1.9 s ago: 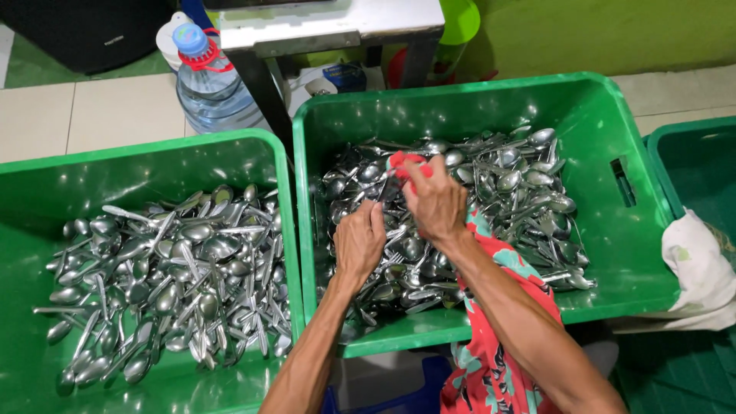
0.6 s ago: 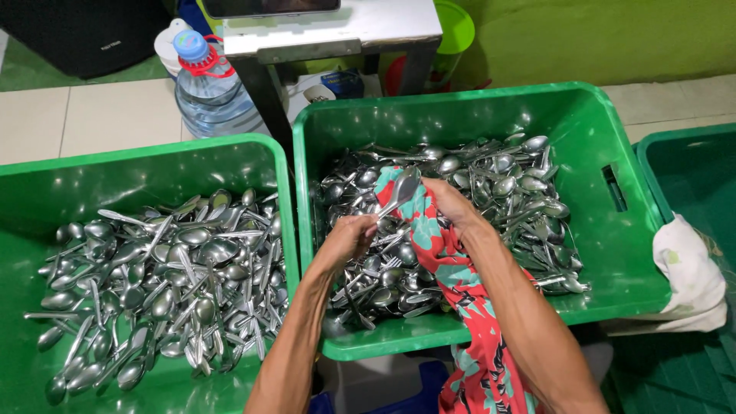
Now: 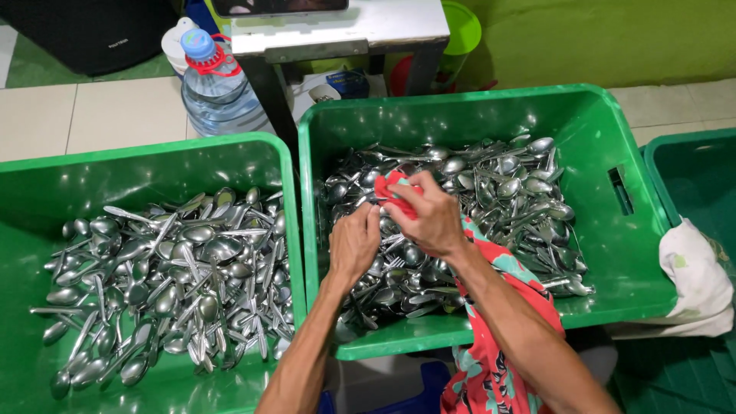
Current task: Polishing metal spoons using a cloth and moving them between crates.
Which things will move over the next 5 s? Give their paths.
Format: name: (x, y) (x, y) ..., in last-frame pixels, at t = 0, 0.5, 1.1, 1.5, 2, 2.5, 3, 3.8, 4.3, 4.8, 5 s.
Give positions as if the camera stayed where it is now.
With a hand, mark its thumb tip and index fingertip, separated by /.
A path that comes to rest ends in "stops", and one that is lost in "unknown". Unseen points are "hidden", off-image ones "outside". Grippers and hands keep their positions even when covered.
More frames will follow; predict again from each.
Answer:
red and teal floral cloth: (497, 301) (481, 295) (479, 307) (500, 313) (479, 309) (488, 303) (483, 303) (476, 311) (477, 310) (504, 310) (507, 313)
metal spoon: (384, 199) (386, 202) (344, 191) (379, 208) (395, 204) (396, 192) (387, 188) (376, 182) (348, 231) (358, 212) (348, 222)
left hand: (378, 213)/(377, 231) (372, 215)/(366, 238) (354, 201)/(358, 189) (381, 223)/(389, 224) (388, 217)/(393, 229) (377, 222)/(386, 212) (365, 218)/(373, 202) (384, 200)/(388, 218) (328, 178)/(345, 177) (338, 182)/(370, 179) (327, 185)/(351, 187)
right hand: (388, 204)/(392, 191) (403, 206)/(412, 182) (402, 203)/(396, 210) (384, 212)/(386, 203) (408, 201)/(401, 199) (438, 176)/(439, 167) (424, 175)/(425, 166) (391, 207)/(409, 230) (394, 206)/(398, 208) (361, 240)/(352, 223) (363, 258)/(352, 245)

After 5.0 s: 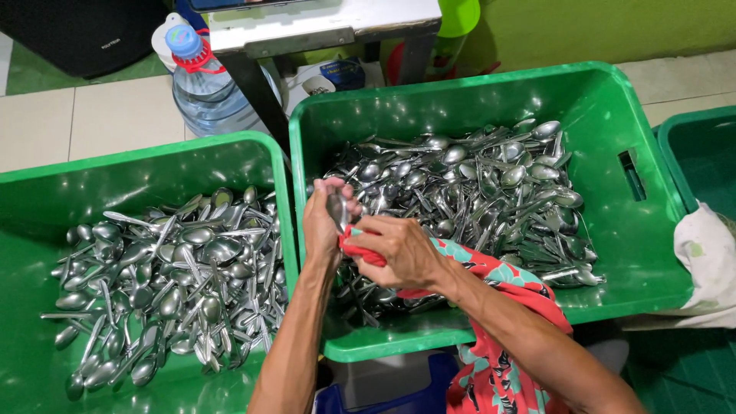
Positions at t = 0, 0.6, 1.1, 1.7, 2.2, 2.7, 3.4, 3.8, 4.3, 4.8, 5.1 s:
red and teal floral cloth: (506, 305) (500, 308) (486, 319) (501, 310) (482, 290) (488, 282) (491, 293) (505, 316) (473, 292) (472, 278) (478, 306)
metal spoon: (342, 219) (374, 195) (351, 202) (369, 201) (76, 200) (73, 297) stops
metal spoon: hidden hidden hidden hidden hidden hidden (346, 187) (350, 187) (380, 177) (377, 183) (366, 192)
left hand: (317, 182)/(342, 183) (371, 202)/(367, 200) (326, 181)/(329, 188) (372, 209)/(380, 224) (300, 172)/(301, 166) (358, 205)/(354, 205) (345, 185)/(337, 188) (354, 185)/(351, 195) (345, 186)/(348, 191) (342, 188)/(345, 195) (368, 198)/(361, 207)
right hand: (356, 256)/(344, 244) (384, 199)/(382, 179) (374, 227)/(386, 218) (377, 207)/(368, 184) (466, 138)/(459, 150) (478, 130)/(471, 147) (458, 138)/(454, 149) (374, 200)/(367, 178) (434, 157)/(445, 155) (475, 145)/(467, 150) (391, 218)/(380, 186)

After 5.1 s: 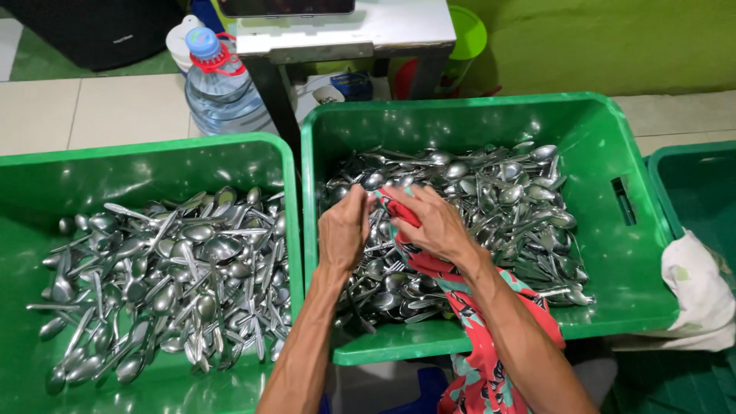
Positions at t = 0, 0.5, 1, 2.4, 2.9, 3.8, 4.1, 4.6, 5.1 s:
red and teal floral cloth: (474, 313) (471, 309) (472, 310) (495, 332) (494, 331) (474, 308) (477, 321) (495, 325) (494, 327)
metal spoon: (373, 195) (349, 178) (378, 157) (393, 204) (391, 190) (411, 201) (378, 254) (363, 222) (368, 204)
left hand: (374, 201)/(366, 210) (345, 182)/(340, 180) (418, 226)/(391, 239) (383, 215)/(400, 234) (382, 217)/(390, 226) (408, 216)/(405, 205) (382, 198)/(400, 185) (353, 195)/(369, 187) (362, 192)/(351, 195)
right hand: (395, 223)/(385, 191) (400, 214)/(403, 210) (405, 196)/(409, 198) (394, 211)/(397, 195) (392, 210)/(384, 189) (409, 183)/(414, 192) (384, 214)/(396, 224) (370, 233)/(363, 222) (393, 220)/(389, 211)

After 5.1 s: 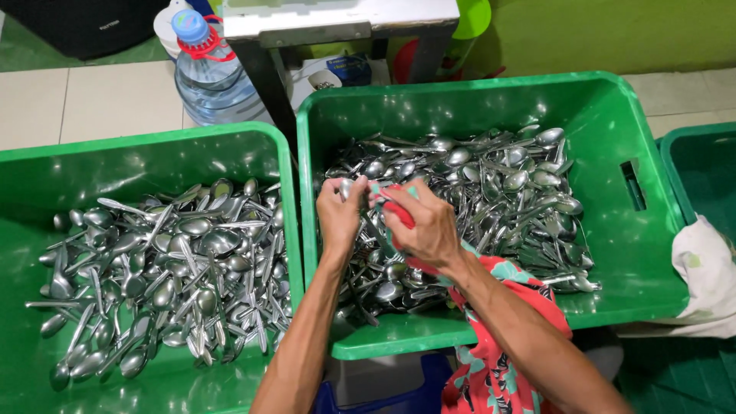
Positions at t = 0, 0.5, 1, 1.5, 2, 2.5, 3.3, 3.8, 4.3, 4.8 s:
red and teal floral cloth: (492, 316) (494, 324) (485, 316) (488, 320) (479, 310) (489, 305) (490, 321) (467, 299) (471, 300) (463, 290)
metal spoon: (362, 193) (358, 206) (371, 176) (384, 193) (183, 186) hidden hidden hidden hidden hidden
metal spoon: hidden hidden hidden hidden hidden hidden (391, 197) (390, 194) (376, 201) (402, 151)
left hand: (356, 181)/(346, 185) (336, 172)/(338, 175) (371, 190)/(385, 189) (381, 201)/(385, 189) (223, 164)/(208, 151) (367, 231)/(357, 224) (381, 200)/(386, 207) (381, 202)/(382, 210) (379, 201)/(375, 201) (430, 234)/(413, 241)
right hand: (388, 210)/(384, 200) (375, 240)/(387, 224) (405, 193)/(401, 185) (393, 198)/(394, 183) (436, 156)/(447, 155) (452, 149)/(458, 146) (409, 172)/(400, 163) (427, 166)/(428, 175) (411, 193)/(409, 183) (418, 175)/(426, 180)

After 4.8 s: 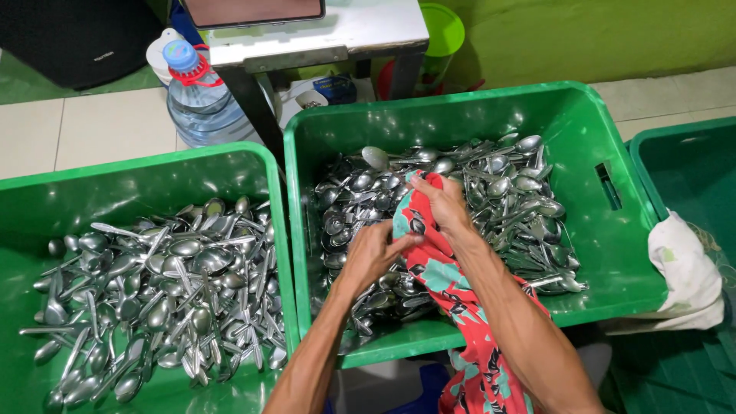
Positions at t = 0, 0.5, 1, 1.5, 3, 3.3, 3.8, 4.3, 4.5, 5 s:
red and teal floral cloth: (454, 293) (462, 305) (476, 314) (484, 316) (486, 311) (486, 320) (469, 307) (484, 297) (481, 295) (470, 293)
metal spoon: (389, 161) (339, 187) (385, 204) (375, 199) (356, 204) (311, 243) (237, 309) (153, 384) stops
left hand: (417, 239)/(402, 247) (349, 197)/(368, 199) (380, 210)/(387, 228) (374, 211)/(382, 218) (353, 194)/(368, 180) (275, 177)/(307, 175) (355, 220)/(349, 218) (361, 244)/(358, 250) (370, 218)/(374, 217) (340, 189)/(344, 186)
right hand: (405, 183)/(413, 188) (389, 193)/(390, 188) (402, 184)/(395, 174) (377, 203)/(380, 192) (360, 214)/(355, 195) (357, 233)/(354, 230) (424, 159)/(423, 153) (431, 153)/(429, 144) stops

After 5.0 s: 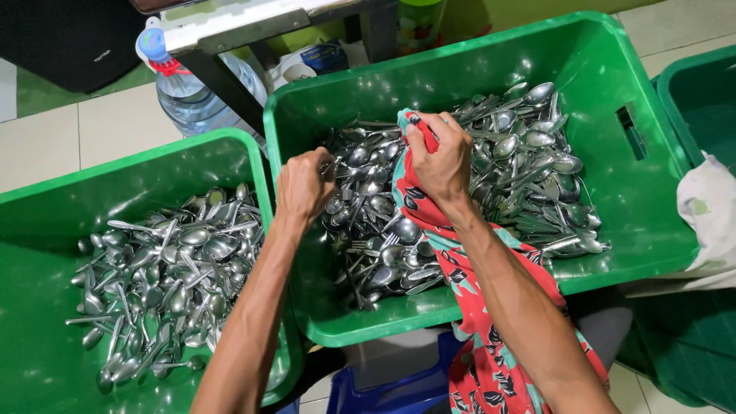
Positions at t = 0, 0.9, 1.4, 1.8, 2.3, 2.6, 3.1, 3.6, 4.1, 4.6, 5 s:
red and teal floral cloth: (460, 276) (459, 275) (442, 263) (440, 265) (438, 267) (453, 260) (475, 297) (462, 278) (454, 272) (469, 284) (467, 266)
metal spoon: (329, 167) (371, 137) (341, 157) (322, 154) (319, 153) (340, 152) (370, 158) (373, 171) (386, 162) (365, 183) (371, 173)
left hand: (328, 173)/(332, 169) (343, 168)/(351, 159) (363, 183)/(368, 192) (367, 185)/(357, 185) (358, 183)/(348, 191) (337, 186)/(352, 197) (357, 197)/(370, 205) (360, 198)/(374, 211) (366, 197)/(378, 215) (363, 199)/(367, 192) (362, 197)/(369, 191)
right hand: (414, 128)/(410, 123) (423, 128)/(417, 130) (381, 171)/(366, 150) (391, 163)/(394, 171) (365, 193)/(366, 186) (402, 149)/(412, 151) (368, 179)/(369, 164) (399, 147)/(396, 142) (407, 128)/(396, 145) (370, 179)/(361, 175) (430, 128)/(424, 123)

